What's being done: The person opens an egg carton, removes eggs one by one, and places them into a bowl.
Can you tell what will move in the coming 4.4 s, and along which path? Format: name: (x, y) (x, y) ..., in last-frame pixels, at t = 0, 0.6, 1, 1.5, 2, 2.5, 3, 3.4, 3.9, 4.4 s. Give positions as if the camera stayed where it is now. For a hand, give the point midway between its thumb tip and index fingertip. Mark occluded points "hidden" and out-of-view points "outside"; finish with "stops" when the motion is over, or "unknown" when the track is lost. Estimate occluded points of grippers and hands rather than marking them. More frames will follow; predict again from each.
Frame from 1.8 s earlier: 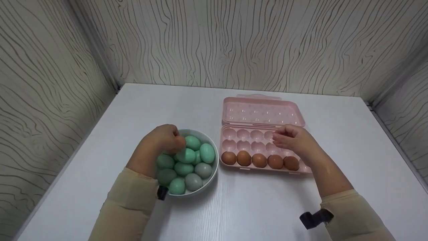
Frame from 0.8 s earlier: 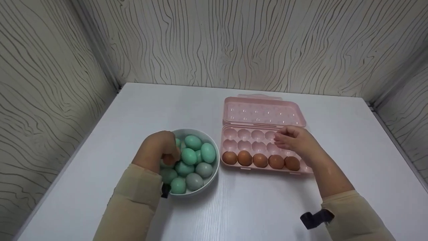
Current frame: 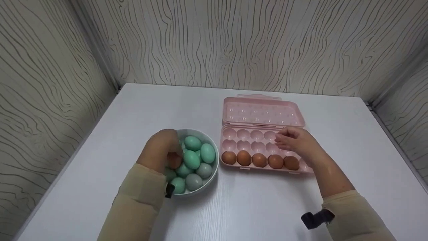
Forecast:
brown egg: (291, 163) (291, 163) (291, 163) (291, 163) (291, 163) (290, 162) (290, 162) (292, 160) (290, 149) (279, 146)
left hand: (183, 163) (190, 142) (203, 131) (219, 126) (229, 128) (237, 134) (237, 136) (238, 136) (240, 137) (250, 143)
right hand: (281, 142) (284, 143) (287, 144) (291, 153) (290, 162) (289, 168) (292, 166) (296, 162) (294, 152) (283, 148)

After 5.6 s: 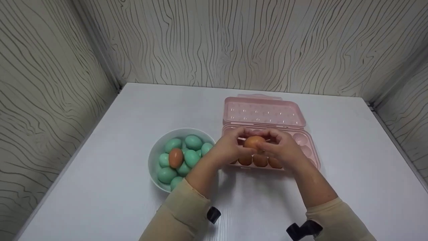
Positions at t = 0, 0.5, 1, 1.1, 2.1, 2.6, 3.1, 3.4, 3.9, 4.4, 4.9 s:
brown egg: (254, 143) (250, 144) (236, 144) (229, 143) (212, 164) (207, 171) (206, 173) stops
left hand: (262, 149) (260, 152) (245, 151) (240, 151) (213, 169) (212, 174) (214, 170) (218, 165) (229, 151) (242, 146) (247, 146)
right hand: (259, 145) (257, 147) (263, 146) (266, 145) (277, 147) (277, 147) (278, 147) (280, 147) (281, 150) (275, 160) (277, 167)

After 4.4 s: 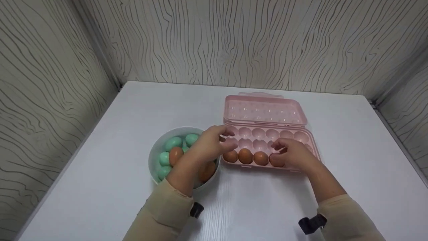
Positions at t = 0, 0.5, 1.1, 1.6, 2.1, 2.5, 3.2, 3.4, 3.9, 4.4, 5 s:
brown egg: (277, 160) (276, 159) (275, 158) (278, 155) (276, 147) (271, 145) (259, 144) (256, 144) (252, 145) (247, 145) (222, 140)
left hand: (242, 145) (248, 145) (249, 146) (250, 147) (251, 147) (256, 150) (264, 152) (263, 152) (262, 152) (258, 153) (232, 147)
right hand: (276, 159) (278, 165) (278, 165) (281, 159) (278, 151) (273, 147) (260, 148) (258, 147) (257, 148) (257, 148) (265, 146)

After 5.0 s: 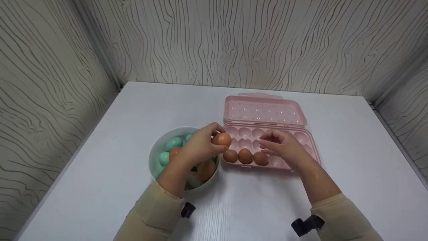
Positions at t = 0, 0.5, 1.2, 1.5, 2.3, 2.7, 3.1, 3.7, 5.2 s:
brown egg: (222, 140) (198, 145) (191, 164) (191, 171) (188, 169) (183, 168) stops
left hand: (231, 147) (208, 152) (197, 172) (195, 177) (195, 172) (197, 165) (205, 153) (222, 140) (239, 148)
right hand: (264, 146) (269, 146) (270, 145) (270, 146) (270, 147) (271, 147) (272, 146) (269, 154) (263, 162)

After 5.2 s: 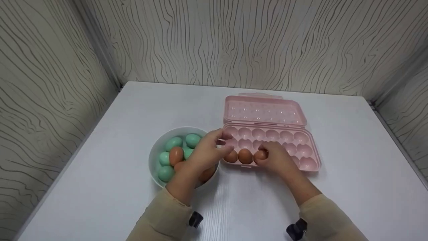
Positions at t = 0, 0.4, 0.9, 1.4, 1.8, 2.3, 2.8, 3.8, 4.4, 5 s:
brown egg: (260, 157) (265, 149) (255, 145) (247, 147) (241, 149) (233, 148) (202, 135) (188, 141) stops
left hand: (239, 148) (240, 150) (248, 153) (253, 154) (252, 157) (244, 155) (212, 140) (195, 149) stops
right hand: (263, 162) (267, 155) (258, 148) (251, 150) (246, 152) (249, 152) (258, 148) (263, 148) (265, 149) (269, 149)

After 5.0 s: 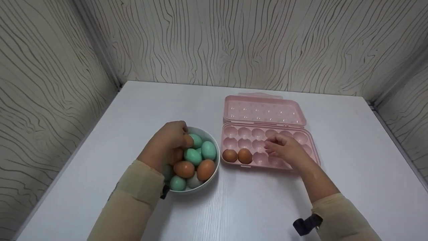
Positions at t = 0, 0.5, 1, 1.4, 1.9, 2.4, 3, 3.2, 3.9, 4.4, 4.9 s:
brown egg: (245, 156) (245, 156) (245, 156) (245, 156) (245, 156) (245, 156) hidden hidden hidden hidden (241, 141)
left hand: (194, 146) (192, 140) (199, 134) (212, 132) (230, 136) (248, 148) (253, 159) (253, 158) (254, 159) (259, 156) (245, 150)
right hand: (269, 149) (275, 148) (290, 144) (312, 147) (320, 155) (321, 159) stops

